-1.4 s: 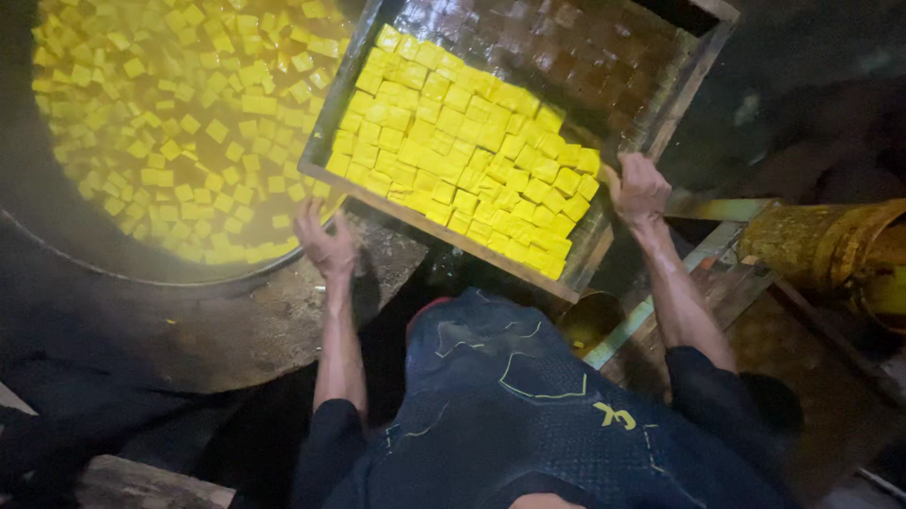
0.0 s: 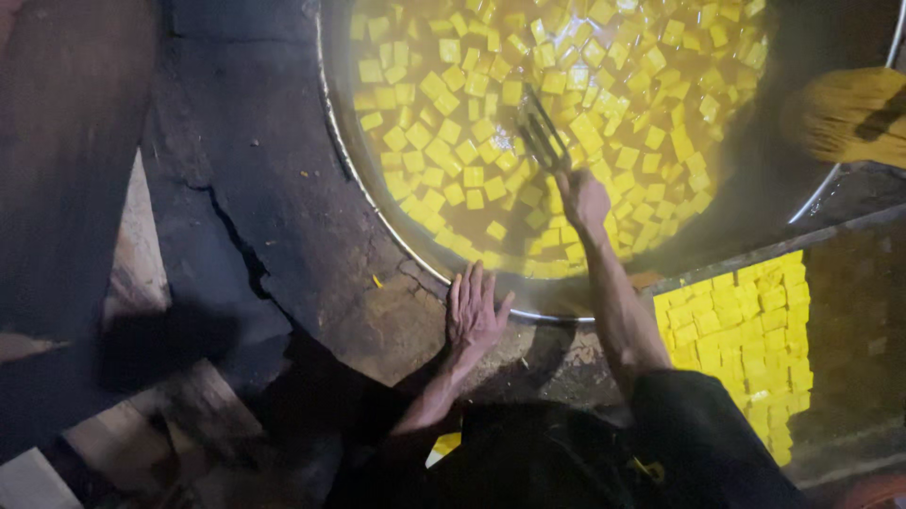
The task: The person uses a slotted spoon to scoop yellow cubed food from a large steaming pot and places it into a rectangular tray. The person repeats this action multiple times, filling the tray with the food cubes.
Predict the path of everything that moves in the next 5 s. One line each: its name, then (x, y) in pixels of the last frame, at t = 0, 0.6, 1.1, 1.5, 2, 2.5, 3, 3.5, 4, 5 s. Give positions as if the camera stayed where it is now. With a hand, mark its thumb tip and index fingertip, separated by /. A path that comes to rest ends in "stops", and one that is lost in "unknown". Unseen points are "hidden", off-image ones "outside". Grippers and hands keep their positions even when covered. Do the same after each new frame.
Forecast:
long black slotted spoon: (544, 137) (510, 150) (500, 64) (613, 121) (797, 468) (831, 481) outside (840, 462) (562, 232) (465, 139)
scoopful of yellow tofu cubes: hidden (501, 119) (480, 17) (590, 30) (802, 405) (792, 423) (784, 445) hidden hidden hidden
left hand: (511, 298)/(489, 273) (508, 298)/(487, 273) (506, 296)/(486, 272) (493, 290)/(478, 267) (497, 277)/(489, 260) (733, 374)/(747, 362) (805, 454)/(840, 452) (707, 475)/(714, 462) (511, 277)/(491, 247) (511, 289)/(486, 267)
right hand: (553, 167)/(569, 175) (526, 188)/(527, 205) (514, 107)/(522, 120) (636, 206)/(632, 204) outside outside outside outside (599, 296)/(596, 297) (481, 162)/(499, 160)

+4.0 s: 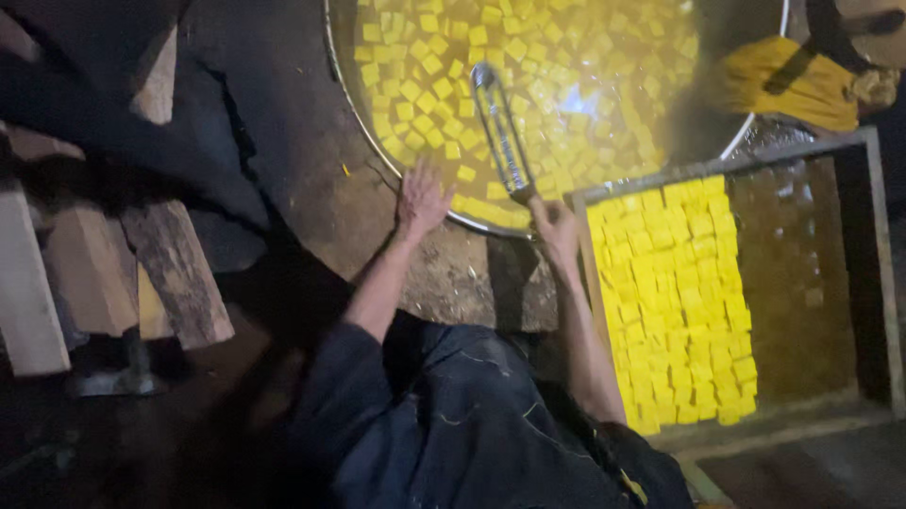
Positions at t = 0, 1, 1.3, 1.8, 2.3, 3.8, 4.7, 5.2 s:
long black slotted spoon: (504, 141) (436, 82) (444, 96) (478, 96) (559, 10) (775, 362) (562, 133) (506, 130)
scoopful of yellow tofu cubes: hidden (410, 53) (434, 66) (477, 83) outside (744, 214) hidden hidden
left hand: (459, 181)/(444, 156) (461, 201)/(442, 187) (460, 201)/(441, 187) (458, 203)/(439, 190) (449, 203)/(433, 189) (787, 271)/(797, 260) (470, 173)/(452, 146) (460, 192)/(440, 172)
right hand: (535, 203)/(537, 213) (447, 99)/(464, 104) (466, 138)/(478, 142) (476, 120)/(487, 136) (547, 89)/(549, 95) (736, 420)/(745, 430) (569, 217)/(564, 223) (512, 157)/(518, 175)

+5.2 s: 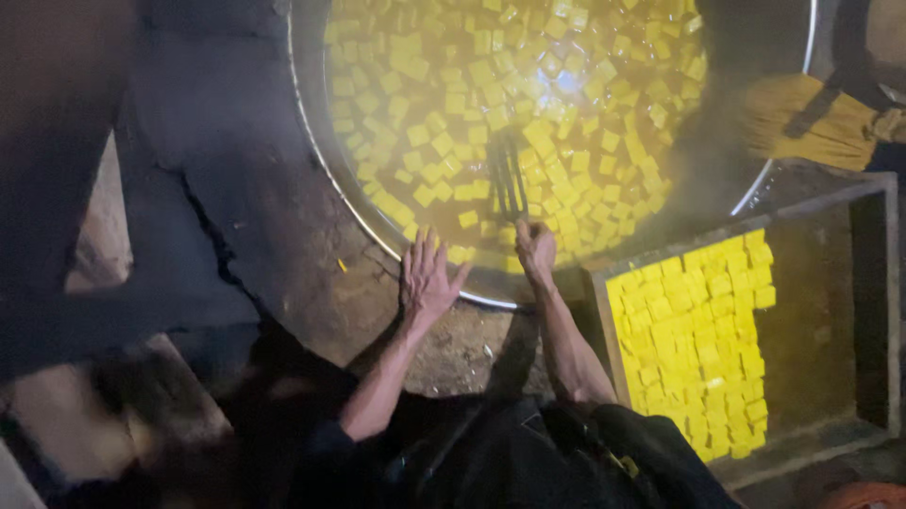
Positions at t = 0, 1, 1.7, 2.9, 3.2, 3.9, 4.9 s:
long black slotted spoon: (507, 180) (484, 191) (527, 121) (768, 363) (763, 330) (502, 190) (495, 156)
scoopful of yellow tofu cubes: hidden (478, 181) (515, 89) (773, 371) (773, 371) hidden hidden
left hand: (468, 264)/(443, 239) (470, 269)/(446, 248) (451, 256)/(434, 231) (646, 332)/(649, 304) (595, 318)/(601, 299) (462, 270)/(439, 243) (465, 279)/(444, 257)
right hand: (516, 211)/(523, 225) (507, 226)/(518, 234) (556, 219)/(557, 209) (744, 414)/(762, 422) (720, 399)/(729, 400) (510, 219)/(520, 237) (503, 205)/(512, 215)

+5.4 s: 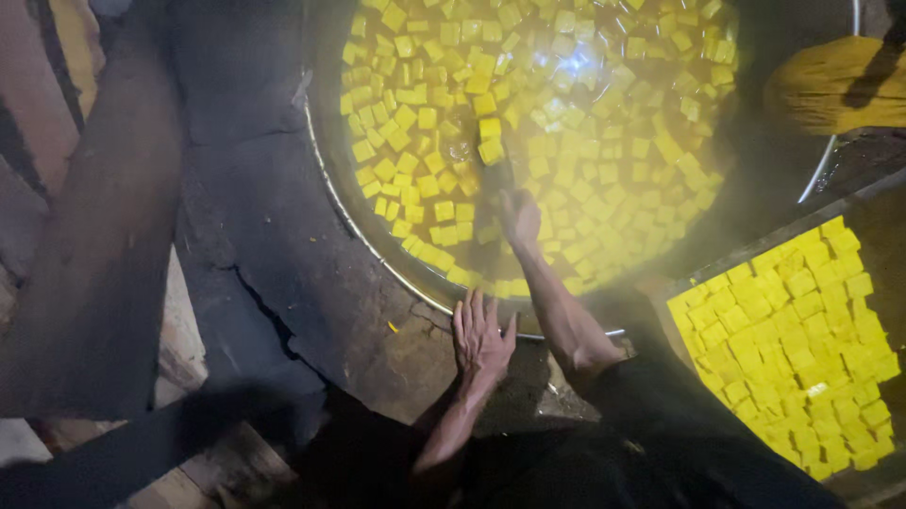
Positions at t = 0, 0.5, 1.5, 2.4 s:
long black slotted spoon: (494, 153) (492, 117) outside outside
scoopful of yellow tofu cubes: (488, 136) (491, 101) outside (881, 392)
left hand: (513, 317)/(491, 298) (511, 316)/(488, 294) (582, 311)/(576, 295) (835, 451)/(848, 426)
right hand: (498, 183)/(512, 186) (505, 148)/(512, 144) outside (890, 409)/outside

